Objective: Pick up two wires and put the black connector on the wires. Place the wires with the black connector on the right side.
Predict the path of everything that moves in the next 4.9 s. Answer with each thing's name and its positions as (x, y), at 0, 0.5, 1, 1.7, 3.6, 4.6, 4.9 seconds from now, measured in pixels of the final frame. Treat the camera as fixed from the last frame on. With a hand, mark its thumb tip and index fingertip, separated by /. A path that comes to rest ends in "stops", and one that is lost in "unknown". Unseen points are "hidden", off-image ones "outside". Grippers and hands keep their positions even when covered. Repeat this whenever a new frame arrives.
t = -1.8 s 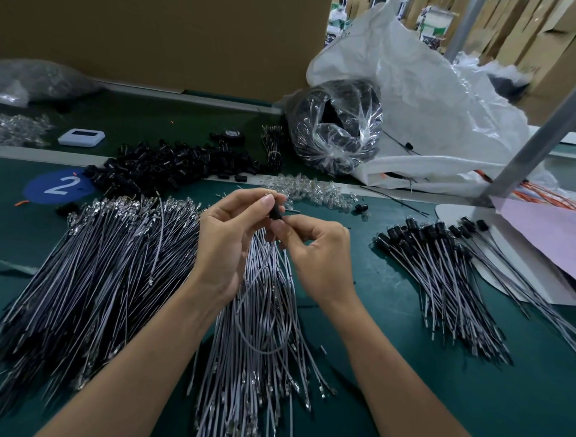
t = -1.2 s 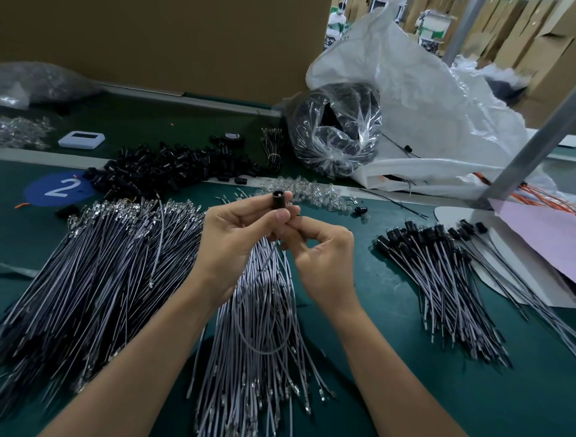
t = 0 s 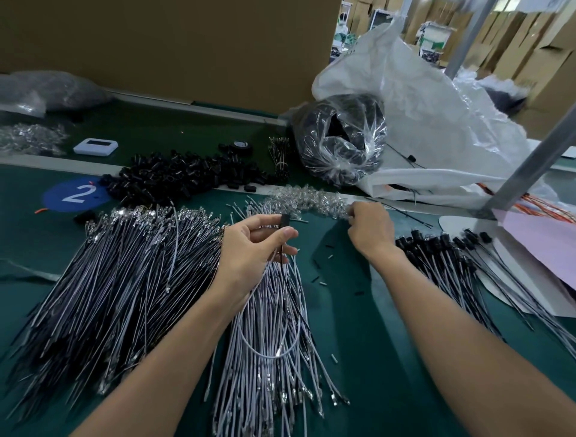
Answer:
wire pair with black connector: (284, 222) (296, 235) (299, 244) (301, 247) (474, 238) stops
small clear plastic insert: hidden (310, 223) (308, 237) (309, 243) hidden hidden hidden
left hand: (291, 230)/(284, 219) (300, 250)/(301, 233) (302, 257)/(305, 240) (300, 258)/(308, 239) (295, 213)/(308, 219) (219, 200)/(232, 197) (256, 217)/(263, 211)
right hand: (360, 221)/(355, 217) (314, 229)/(309, 217) (312, 237)/(309, 224) (312, 243)/(310, 242) (505, 213)/(508, 220) (279, 241)/(280, 253) (295, 229)/(289, 220)

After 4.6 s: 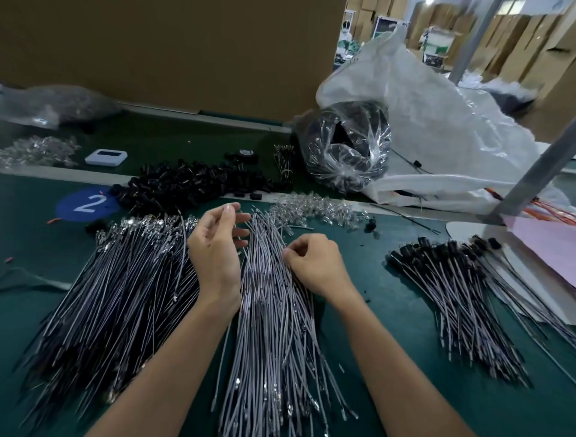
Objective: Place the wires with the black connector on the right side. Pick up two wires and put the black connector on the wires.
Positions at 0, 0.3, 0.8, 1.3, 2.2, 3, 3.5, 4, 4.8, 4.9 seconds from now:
long light grey wire: hidden (304, 250) (290, 287) (290, 310) (296, 307) (521, 206) (371, 321) (383, 331) (383, 334) (384, 337)
short black wire: hidden hidden hidden hidden hidden hidden hidden hidden (295, 228) (316, 258)
left hand: (225, 209)/(238, 205) (262, 225)/(268, 219) (271, 215)/(279, 207) (260, 219)/(266, 202) (274, 217)/(279, 222) (281, 232)/(283, 217) (189, 249)/(176, 247) (191, 236)/(195, 232) (309, 238)/(314, 234) (322, 264)/(332, 253)
right hand: (285, 249)/(286, 260) (300, 236)/(294, 228) (274, 273)/(274, 274) (269, 300)/(269, 299) (258, 253)/(252, 275) outside/(515, 121) (336, 255)/(331, 263) (342, 248)/(337, 256) (352, 242)/(344, 242) (349, 244)/(340, 244)

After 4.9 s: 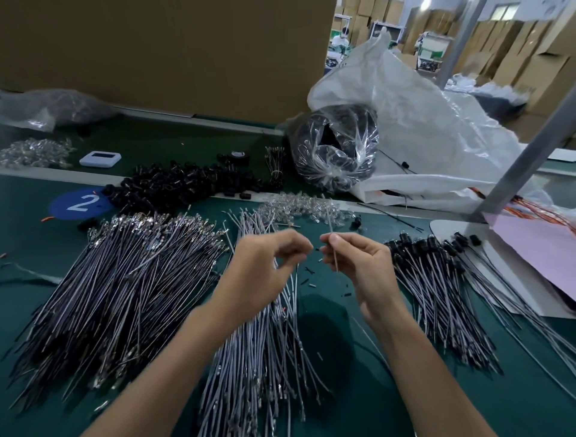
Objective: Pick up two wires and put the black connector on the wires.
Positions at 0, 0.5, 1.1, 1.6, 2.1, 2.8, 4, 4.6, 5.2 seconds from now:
long light grey wire: (360, 326) (345, 304) (339, 275) (325, 274) (323, 277) (332, 272) (336, 258) stops
short black wire: (297, 252) (315, 276) (315, 245) (299, 253) (297, 259) (311, 252) stops
left hand: (303, 258)/(311, 247) (321, 274)/(329, 268) (304, 229)/(291, 235) (280, 231)/(280, 227) (278, 235)/(278, 230) (236, 200)/(248, 199) (276, 255)/(272, 236) (278, 254)/(275, 235) (275, 249)/(272, 233)
right hand: (329, 239)/(320, 239) (308, 246)/(300, 252) (310, 244)/(308, 248) (297, 256)/(295, 253) (295, 262)/(294, 261) (312, 254)/(309, 252) (311, 251)/(310, 248) stops

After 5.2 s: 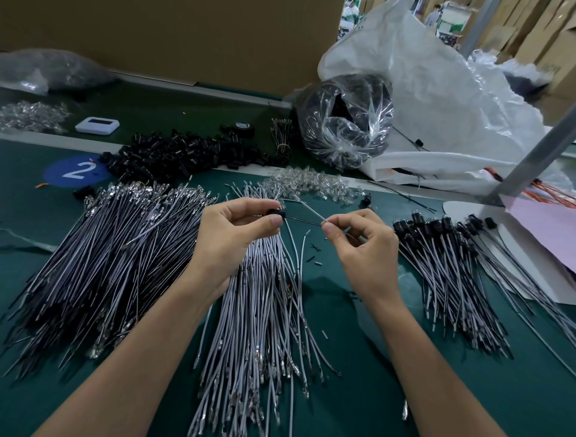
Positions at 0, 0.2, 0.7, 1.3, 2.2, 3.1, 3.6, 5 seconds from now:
long light grey wire: (347, 236) (347, 235) (345, 236) (337, 239) (307, 233) (307, 227) (306, 228) (298, 216)
short black wire: (320, 225) (320, 226) (318, 228) (311, 227) (302, 233) (305, 229) (304, 229) (280, 214)
black connector: (276, 214) (282, 217) (286, 222) (289, 217) (273, 207) (292, 220) (294, 221) (325, 230)
left hand: (281, 223)/(278, 205) (286, 230)/(285, 206) (291, 232)/(290, 210) (281, 218)/(286, 210) (262, 212)/(262, 199) (282, 224)/(282, 213) (285, 226)/(283, 217) (230, 188)/(233, 186)
right hand: (323, 224)/(322, 223) (321, 224)/(320, 224) (318, 226)/(317, 225) (311, 230)/(311, 223) (307, 235)/(305, 239) (310, 226)/(310, 230) (309, 227)/(309, 231) (325, 236)/(328, 226)

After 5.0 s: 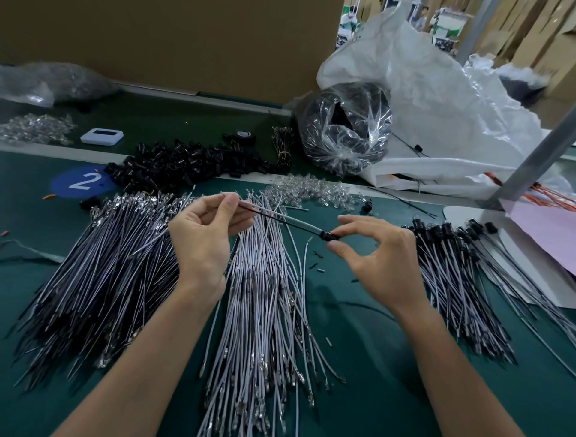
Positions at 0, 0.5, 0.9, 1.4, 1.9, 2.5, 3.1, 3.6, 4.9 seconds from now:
long light grey wire: (301, 223) (309, 215) (303, 204) (413, 157) (325, 298) (319, 301) (323, 306) (322, 310) (324, 315)
short black wire: (284, 222) (291, 215) (303, 208) (297, 222) (290, 235) (290, 255) stops
black connector: (328, 237) (353, 231) (412, 213) (380, 142) (297, 248) (278, 228) (283, 224) (281, 224) (283, 229)
left hand: (234, 197)/(237, 195) (221, 197)/(225, 196) (191, 196)/(194, 192) (245, 191)/(264, 199) (285, 219)/(284, 208) (261, 200)/(269, 193) (272, 211)/(275, 201) (273, 212)/(272, 204) (278, 219)/(284, 211)
right hand: (329, 243)/(331, 233) (351, 238)/(352, 231) (413, 224)/(415, 208) (382, 149)/(371, 138) (285, 239)/(284, 243) (278, 241)/(278, 246) (283, 236)/(280, 237) (285, 236)/(278, 234) (287, 235)/(278, 242)

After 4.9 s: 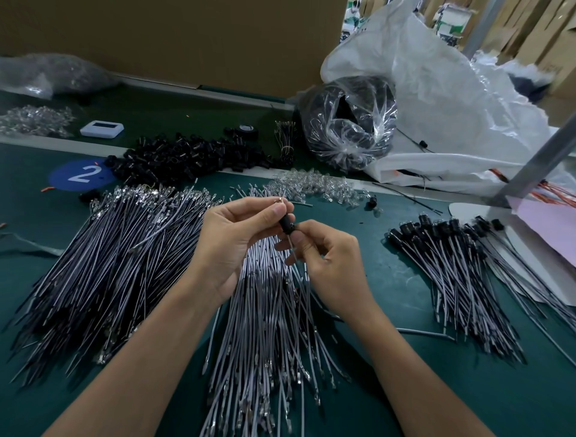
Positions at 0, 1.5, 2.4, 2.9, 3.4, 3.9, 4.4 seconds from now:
long light grey wire: (329, 314) (331, 324) (323, 317) (329, 325) (334, 320) (305, 271) (280, 280)
short black wire: (297, 255) hidden hidden hidden hidden (277, 237) (278, 261)
black connector: (287, 224) (294, 224) (287, 202) (295, 209) (287, 205) (241, 189) (276, 214)
left hand: (283, 214)/(289, 206) (296, 214)/(294, 205) (294, 206)/(304, 203) (308, 223)/(314, 214) (300, 218)/(309, 213) (257, 200)/(272, 200) (287, 224)/(289, 221)
right hand: (291, 231)/(282, 238) (292, 228)/(284, 235) (285, 231)/(278, 235) (294, 230)/(288, 234) (286, 236)/(280, 237) (297, 281)/(307, 311) (354, 204)/(353, 201)

